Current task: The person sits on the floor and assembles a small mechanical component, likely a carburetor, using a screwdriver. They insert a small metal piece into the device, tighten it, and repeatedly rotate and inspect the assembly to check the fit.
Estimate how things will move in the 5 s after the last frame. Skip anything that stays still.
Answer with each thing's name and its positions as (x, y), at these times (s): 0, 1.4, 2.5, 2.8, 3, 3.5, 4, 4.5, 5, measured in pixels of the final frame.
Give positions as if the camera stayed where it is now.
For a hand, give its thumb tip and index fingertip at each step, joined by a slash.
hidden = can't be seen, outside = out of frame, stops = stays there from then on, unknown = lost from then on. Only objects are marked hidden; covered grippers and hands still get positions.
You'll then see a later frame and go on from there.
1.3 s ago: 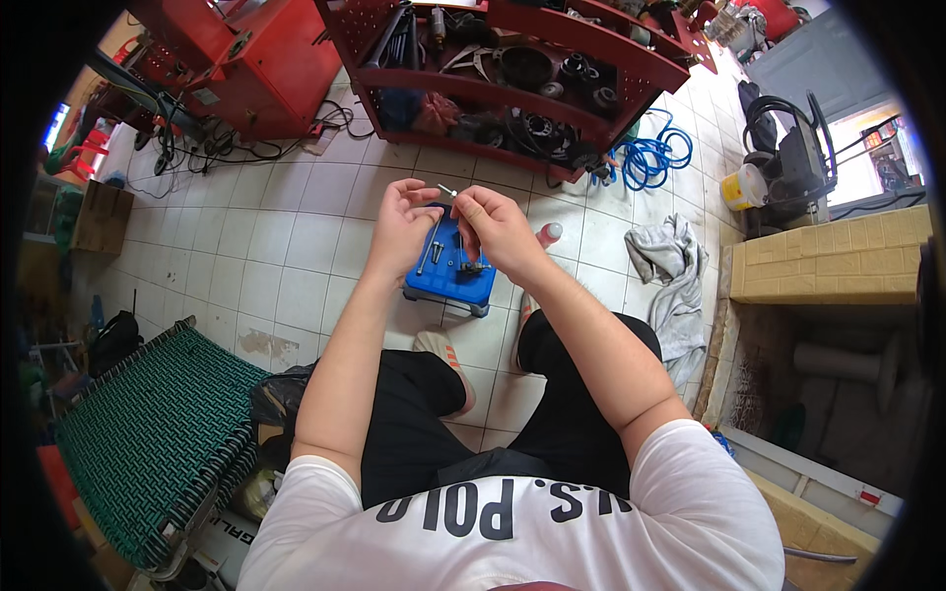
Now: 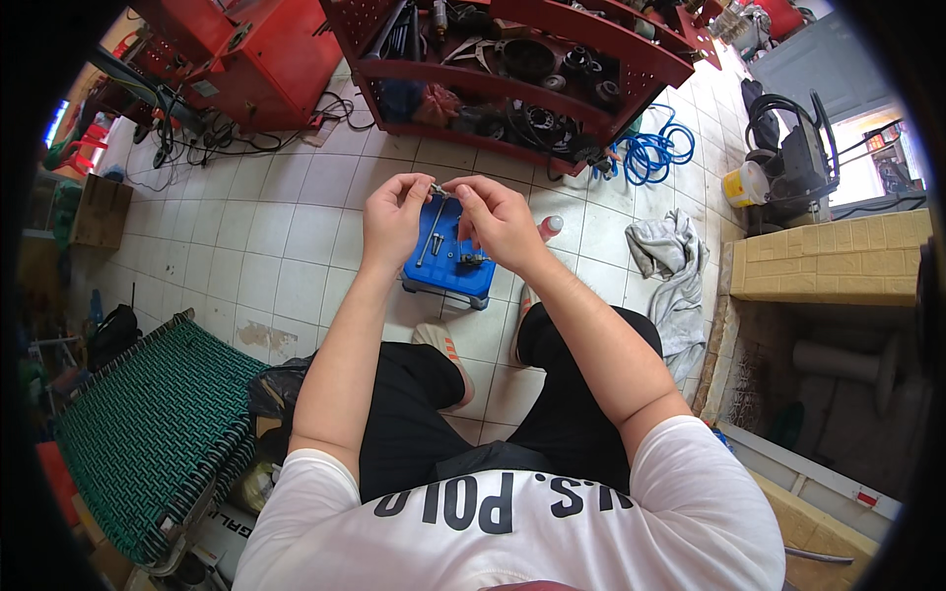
small silver bolt with nut: (440, 189) (455, 200) (438, 193) (435, 192) (431, 187) (432, 189) (439, 189) (446, 184) (460, 171)
left hand: (426, 180)/(431, 181) (446, 191)/(453, 193) (426, 180)/(431, 183) (423, 178)/(427, 180) (421, 176)/(427, 178) (420, 176)/(425, 179) (427, 178)/(433, 179) (432, 176)/(440, 165) (414, 171)/(429, 154)
right hand: (460, 191)/(446, 195) (446, 220)/(453, 209) (448, 213)/(449, 195) (444, 219)/(445, 203) (442, 220)/(441, 200) (440, 228)/(439, 212) (448, 205)/(448, 203) (454, 200)/(448, 201) (468, 187)/(458, 189)

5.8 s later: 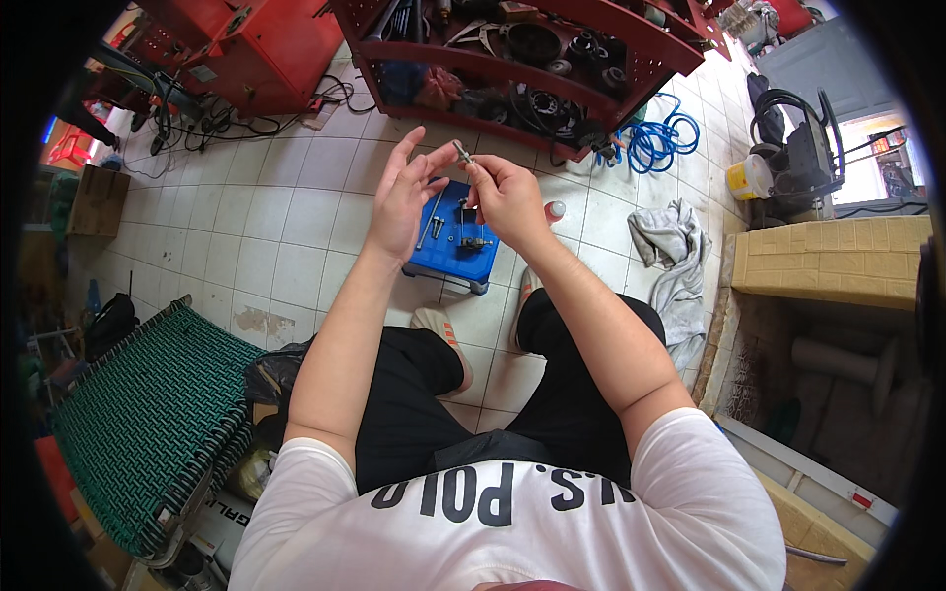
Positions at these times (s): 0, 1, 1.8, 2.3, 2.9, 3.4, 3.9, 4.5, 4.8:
cylindrical metal cage with sprocket: (470, 229) (470, 229) (470, 229) (470, 229) (523, 236) (573, 194) (578, 214) (424, 148) (426, 163)
small silver bolt with nut: (463, 154) (464, 152) (454, 161) (484, 134) (543, 109) (547, 109) (457, 171) (458, 172) (461, 178)
small silver bolt: hidden hidden hidden hidden hidden (471, 168) (446, 162) (406, 153) (415, 151)
left hand: (417, 152)/(426, 132) (416, 157)/(424, 133) (432, 164)/(438, 134) (444, 187)/(435, 167) (471, 228)/(484, 222) (479, 207)/(474, 191) (435, 178)/(432, 182) (453, 187)/(434, 181) (457, 194)/(434, 179)
right hand: (470, 168)/(460, 168) (471, 167)/(461, 166) (460, 177)/(451, 175) (492, 149)/(483, 157) (551, 115)/(539, 128) (550, 116)/(538, 130) (472, 179)/(468, 191) (472, 182)/(472, 193) (468, 186)/(470, 195)

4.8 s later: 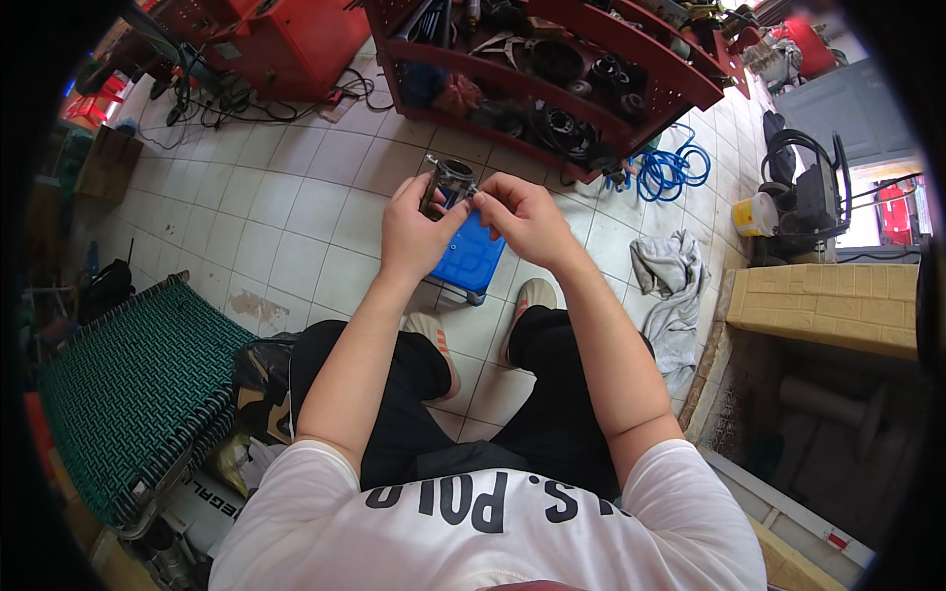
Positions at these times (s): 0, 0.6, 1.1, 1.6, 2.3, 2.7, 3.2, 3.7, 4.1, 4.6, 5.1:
cylindrical metal cage with sprocket: (448, 189) (459, 202) (463, 209) (459, 222) (365, 198) (327, 176) (364, 208) (446, 222) (466, 245) (458, 224) (446, 219)
small silver bolt with nut: (473, 191) (478, 218) (478, 229) (465, 220) (416, 207) (385, 199) (433, 239) (461, 253) (435, 242) hidden hidden
small silver bolt: (430, 158) (450, 169) (455, 171) (459, 173) (412, 155) (383, 144) (409, 164) (447, 182) (487, 205) (498, 190) (507, 177)
left hand: (467, 205)/(446, 188) (490, 232)/(461, 197) (482, 245)/(465, 200) (466, 237)/(472, 200) (324, 172)/(404, 162) (367, 205)/(414, 179) (449, 253)/(413, 186) (468, 268)/(447, 202) (421, 250)/(488, 239) (464, 213)/(474, 214) (422, 171)/(460, 203)
right hand: (479, 199)/(479, 208) (479, 229)/(504, 221) (479, 243)/(513, 228) (465, 235)/(511, 224) (464, 251)/(471, 243) (454, 251)/(460, 243) (501, 162)/(500, 162) (518, 200)/(518, 194) (516, 202)/(506, 211) (473, 227)/(467, 199) (503, 189)/(500, 189)

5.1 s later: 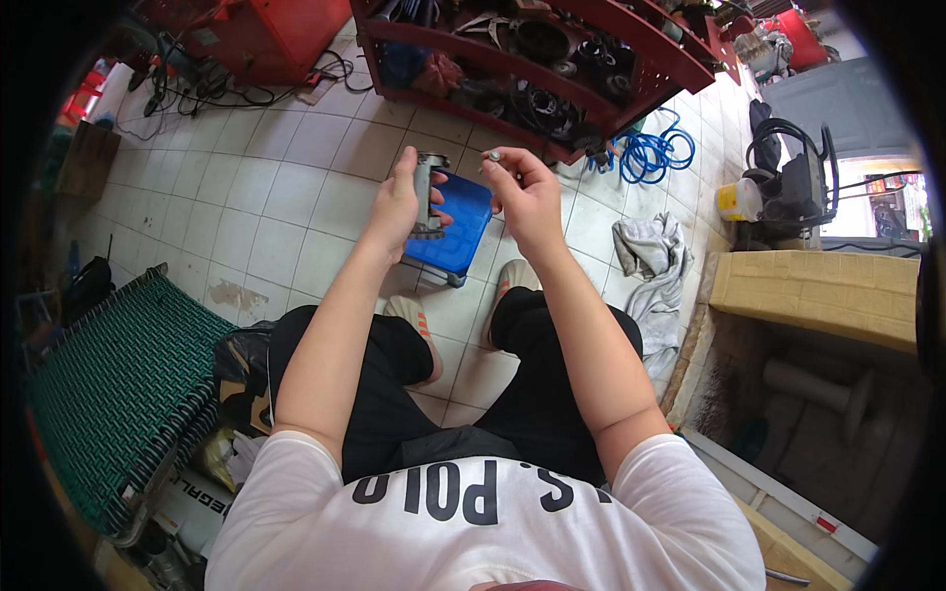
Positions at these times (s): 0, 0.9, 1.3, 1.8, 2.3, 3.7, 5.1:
cylindrical metal cage with sprocket: (429, 195) (401, 173) (394, 174) (405, 180) (451, 215) (463, 201) (472, 200)
left hand: (403, 148)/(441, 182) (362, 139)/(420, 143) (357, 142)/(411, 145) (374, 139)/(417, 152) (450, 169)/(464, 189) (446, 169)/(453, 158) (441, 173)/(439, 167)
right hand: (487, 167)/(483, 167) (445, 222)/(452, 214) (445, 223)/(451, 211) (451, 153)/(458, 142) (468, 198)/(472, 176) (461, 172)/(468, 157) (466, 162)/(456, 168)

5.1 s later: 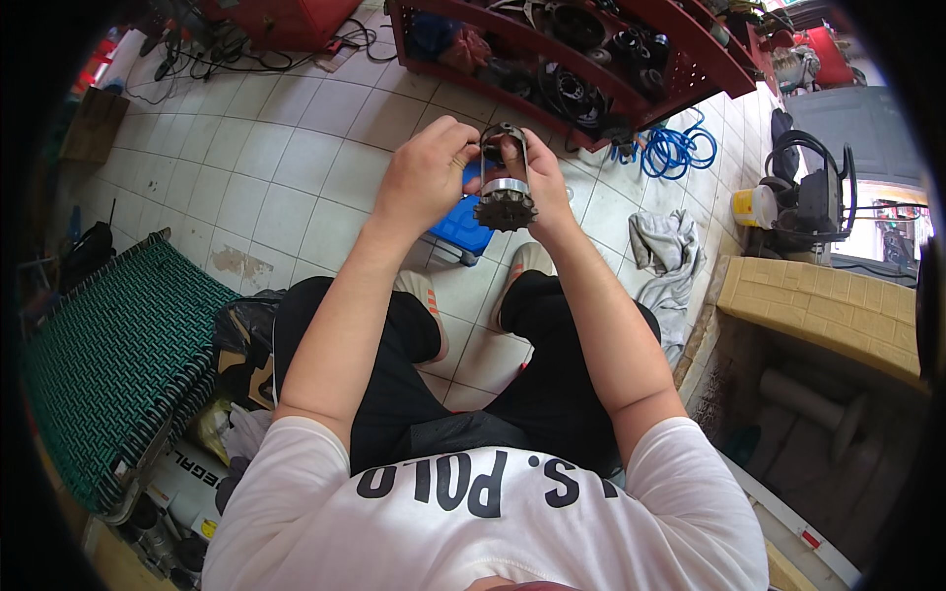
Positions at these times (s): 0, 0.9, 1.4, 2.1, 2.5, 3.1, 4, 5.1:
left hand: (475, 147)/(473, 140) (478, 141)/(478, 157) (476, 136)/(483, 154) (476, 135)/(481, 143) (477, 140)/(482, 139) (475, 126)/(482, 137) (476, 138)/(480, 151) (482, 155)/(481, 136)

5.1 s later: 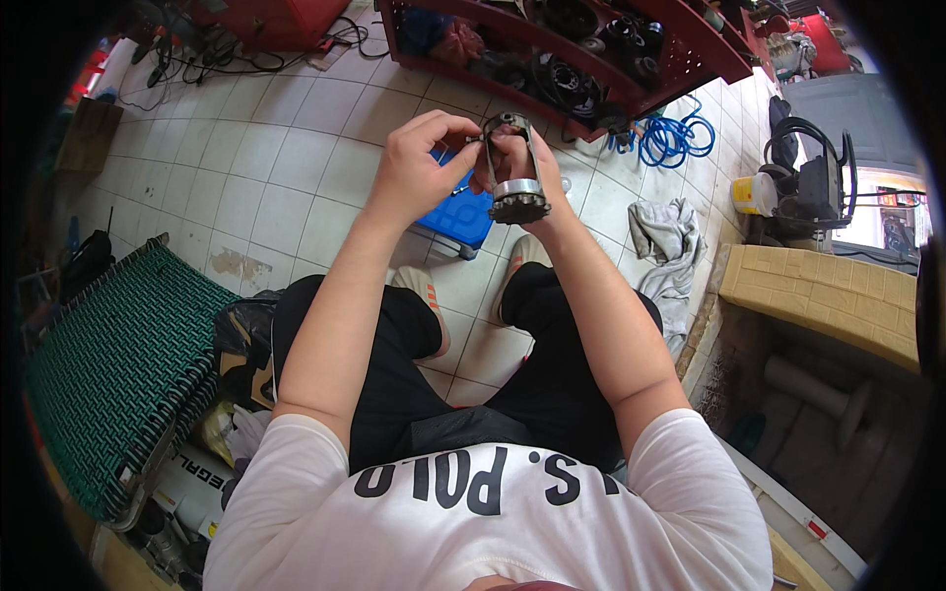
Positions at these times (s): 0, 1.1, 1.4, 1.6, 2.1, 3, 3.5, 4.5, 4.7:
left hand: (475, 146)/(474, 128) (477, 137)/(480, 137) (473, 136)/(471, 138) (472, 133)/(472, 140) (473, 136)/(472, 144) (461, 126)/(459, 142) (464, 134)/(458, 140) (469, 132)/(478, 149) (472, 133)/(482, 149)

